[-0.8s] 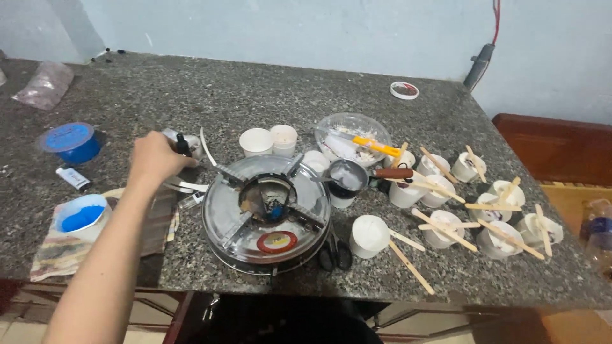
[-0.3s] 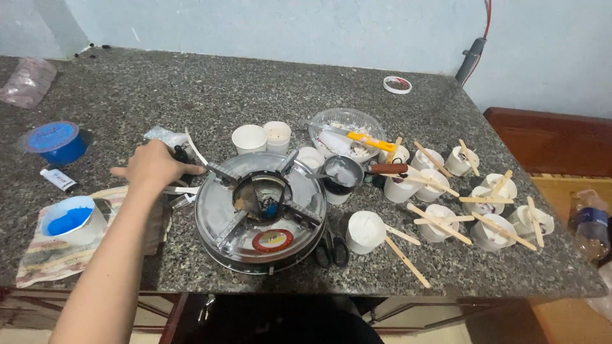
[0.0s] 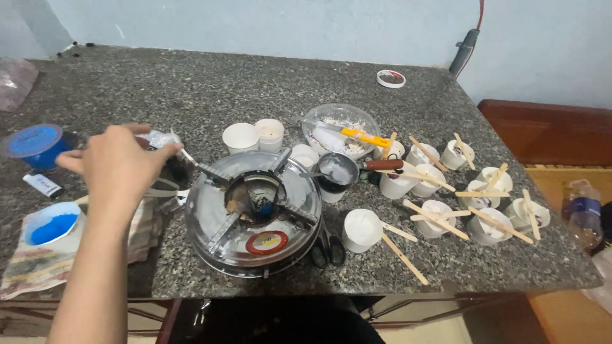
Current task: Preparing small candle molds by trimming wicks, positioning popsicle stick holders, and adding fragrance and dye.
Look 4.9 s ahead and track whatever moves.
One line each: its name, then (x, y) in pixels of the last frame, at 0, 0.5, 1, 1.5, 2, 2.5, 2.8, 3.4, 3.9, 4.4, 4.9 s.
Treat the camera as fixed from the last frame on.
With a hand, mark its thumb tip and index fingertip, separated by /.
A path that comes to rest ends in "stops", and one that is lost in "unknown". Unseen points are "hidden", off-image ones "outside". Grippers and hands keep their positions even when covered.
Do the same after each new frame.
paper cup of blue wax: (55, 228) (55, 228) (55, 228) (55, 228) (55, 228) (55, 228) (55, 228) (56, 229) (57, 229) (57, 226) (93, 205)
black-handled scissors: (326, 245) (326, 245) (326, 245) (326, 245) (326, 245) (326, 245) (326, 245) (326, 245) (329, 252) (334, 257) (341, 267)
left hand: (185, 142)/(156, 137) (209, 140)/(204, 133) (224, 156)/(224, 151) (231, 160)/(232, 156) (231, 163)/(232, 156) (225, 158)/(226, 152) (214, 158)/(215, 156) (103, 171)/(105, 163) (89, 251)/(50, 198) (90, 236)/(58, 220) (164, 218)/(115, 171)

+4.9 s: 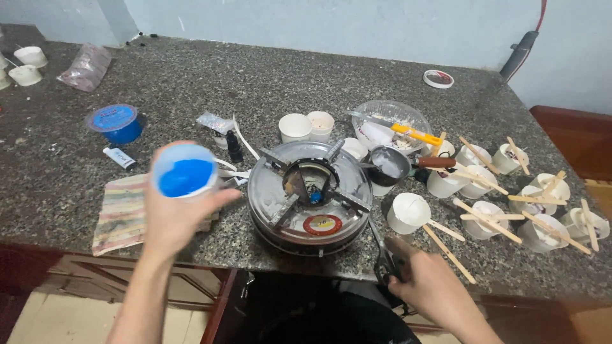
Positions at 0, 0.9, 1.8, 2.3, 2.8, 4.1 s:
paper cup of blue wax: (185, 174) (326, 193) (338, 195) (327, 186) (321, 189) (312, 177)
black-handled scissors: (384, 258) (381, 222) (384, 204) (382, 201) (370, 204) (371, 199)
left hand: (235, 193)/(196, 148) (352, 234)/(330, 171) (355, 241)/(351, 187) (344, 229)/(337, 184) (338, 233)/(336, 171) (336, 216)/(327, 164)
right hand: (395, 285)/(389, 236) (412, 256)/(396, 217) (405, 228)/(385, 194) (392, 226)/(369, 197) (395, 237)/(376, 201) (392, 232)/(372, 192)

